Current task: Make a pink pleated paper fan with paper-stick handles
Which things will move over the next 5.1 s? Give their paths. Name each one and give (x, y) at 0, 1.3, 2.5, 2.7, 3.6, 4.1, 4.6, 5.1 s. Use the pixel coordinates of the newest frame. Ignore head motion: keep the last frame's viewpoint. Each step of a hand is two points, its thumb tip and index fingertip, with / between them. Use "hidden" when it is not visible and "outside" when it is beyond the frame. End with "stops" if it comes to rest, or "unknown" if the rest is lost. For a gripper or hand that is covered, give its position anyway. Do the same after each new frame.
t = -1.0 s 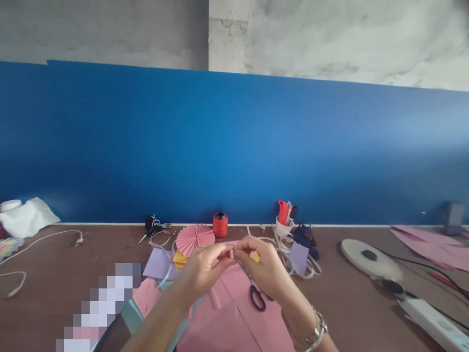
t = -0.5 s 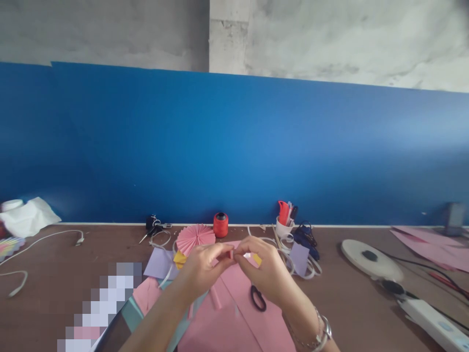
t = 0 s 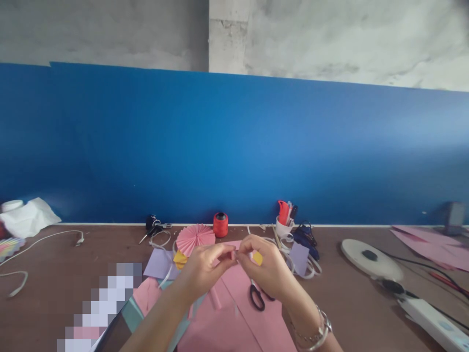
small pink pleated fan with paper stick: (234, 254) (222, 245) (222, 255) stops
pink paper sheet rolled into a stick: (241, 291) (241, 291) (247, 292) (243, 286) (240, 301) (240, 310) (241, 313) (246, 311)
left hand: (235, 258)/(238, 254) (213, 252)/(213, 250) (205, 294)/(224, 279) (200, 289)/(215, 284) (242, 346)/outside (215, 312)/(221, 317) (216, 315)/(216, 329) (213, 312)/(216, 322)
right hand: (243, 255)/(243, 261) (274, 276)/(268, 264) (262, 307)/(256, 301) (266, 305)/(256, 299) (261, 287)/(251, 287) (265, 319)/(250, 311) (271, 310)/(262, 312) (268, 302)/(272, 313)

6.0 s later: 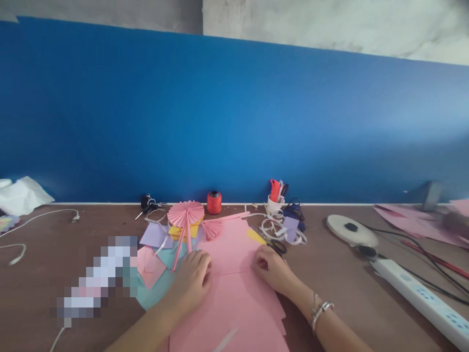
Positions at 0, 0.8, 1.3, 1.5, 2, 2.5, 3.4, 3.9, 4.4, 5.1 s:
left hand: (203, 273)/(212, 272) (213, 279)/(213, 285) (202, 285)/(207, 290) (197, 281)/(202, 289) (211, 278)/(214, 282) (211, 279)/(216, 284) (205, 267)/(211, 270) (206, 281)/(213, 285) (208, 284)/(222, 274) (204, 277)/(210, 282)
right hand: (259, 264)/(259, 268) (259, 272)/(252, 275) (257, 270)/(258, 277) (257, 269)/(258, 276) (257, 270)/(256, 275) (246, 273)/(247, 279) (252, 259)/(249, 262) (259, 266)/(252, 269) (253, 277)/(234, 267) (262, 267)/(260, 271)

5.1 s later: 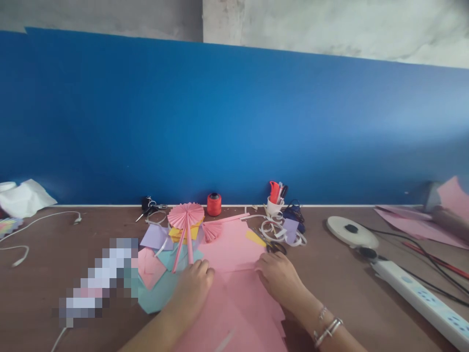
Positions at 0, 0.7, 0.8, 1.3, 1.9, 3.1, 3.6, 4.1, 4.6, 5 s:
pink paper sheet rolled into a stick: (232, 263) (233, 264) (232, 263) (231, 263) (231, 263) (230, 260) (233, 259) (235, 256) (216, 273) (216, 260)
left hand: (204, 279)/(209, 284) (205, 280)/(211, 281) (206, 280)/(210, 283) (207, 277)/(212, 282) (207, 266)/(212, 274) (203, 264)/(211, 266) (215, 264)/(219, 267) (227, 270)/(234, 272) (231, 254)/(232, 264) (227, 247)/(228, 253)
right hand: (262, 269)/(259, 273) (260, 269)/(259, 276) (257, 270)/(253, 272) (256, 270)/(253, 276) (252, 261)/(249, 268) (252, 258)/(248, 263) (251, 263)/(249, 266) (249, 238)/(251, 244) (232, 241)/(234, 243) (226, 239)/(223, 242)

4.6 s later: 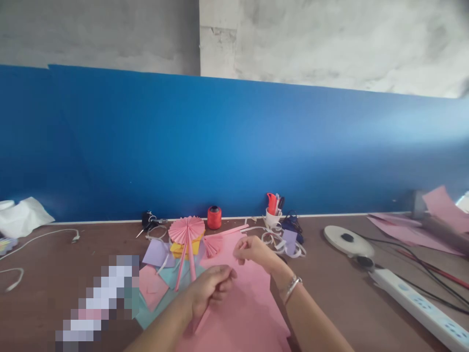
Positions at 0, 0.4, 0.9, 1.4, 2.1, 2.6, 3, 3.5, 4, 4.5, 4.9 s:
pink paper sheet rolled into a stick: (220, 288) (219, 275) (224, 274) (222, 288) (219, 288) (219, 288) (216, 292) (217, 290) (217, 294) (220, 293) (224, 291)
left hand: (234, 268)/(235, 278) (230, 261)/(231, 267) (233, 262)/(237, 267) (231, 258)/(238, 268) (232, 261)/(236, 265) (232, 257)/(236, 263) (229, 253)/(232, 266) (231, 252)/(234, 261) (230, 252)/(235, 260) (231, 253)/(235, 261) (230, 256)/(240, 265)
right hand: (235, 254)/(236, 256) (228, 253)/(225, 255) (234, 245)/(233, 252) (233, 250)/(232, 256) (238, 240)/(233, 241) (222, 247)/(222, 260) (226, 245)/(220, 251) unknown

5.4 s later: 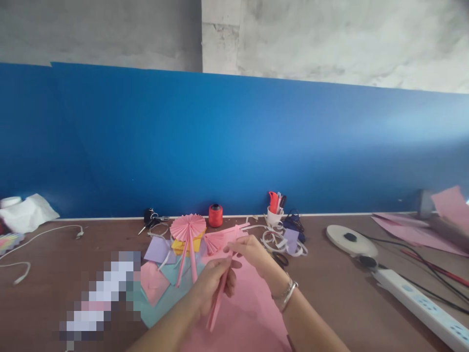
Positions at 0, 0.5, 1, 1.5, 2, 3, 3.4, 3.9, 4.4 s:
small pink pleated fan with paper stick: (216, 240) (216, 240) (216, 240) (216, 240) (216, 240) (221, 236) (223, 239) (226, 244) (222, 236)
pink paper sheet rolled into a stick: (224, 280) (230, 266) (235, 252) (237, 251) (246, 240) (252, 224) (252, 241) (240, 238) (252, 248)
left hand: (233, 253)/(238, 267) (237, 261)/(243, 273) (234, 255)/(243, 270) (235, 260)/(242, 273) (240, 265)/(249, 272) (211, 243)/(215, 237) (227, 249)/(222, 244) (227, 243)/(232, 242) (217, 228)/(219, 223)
right hand: (228, 245)/(227, 255) (234, 236)/(231, 246) (231, 240)/(230, 253) (232, 240)/(231, 252) (245, 224)/(239, 232) (253, 220)/(248, 226) (238, 245)/(237, 254) (242, 236)/(242, 247) (243, 234)/(244, 244)

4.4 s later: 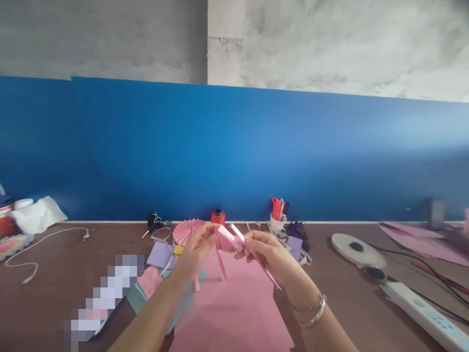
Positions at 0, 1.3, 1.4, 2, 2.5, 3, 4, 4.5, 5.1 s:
small pink pleated fan with paper stick: (224, 242) (225, 243) (225, 243) (219, 244) (218, 243) (221, 244) (228, 252) (226, 249) (231, 243)
pink paper sheet rolled into a stick: (254, 254) (252, 264) (250, 265) (231, 254) (228, 252) (230, 251) (242, 255) (241, 253) (251, 241)
left hand: (219, 233)/(221, 229) (220, 233)/(225, 231) (220, 233)/(225, 233) (216, 232)/(219, 237) (210, 228)/(214, 231) (211, 226)/(222, 224) (220, 250)/(222, 256) (223, 243)/(222, 248) (214, 230)/(216, 238)
right hand: (245, 240)/(246, 250) (236, 243)/(239, 253) (235, 244)/(237, 254) (221, 247)/(232, 263) (224, 249)/(233, 263) (225, 250)/(223, 251) (237, 258)/(235, 260) (237, 256)/(237, 260) (244, 253)/(239, 260)

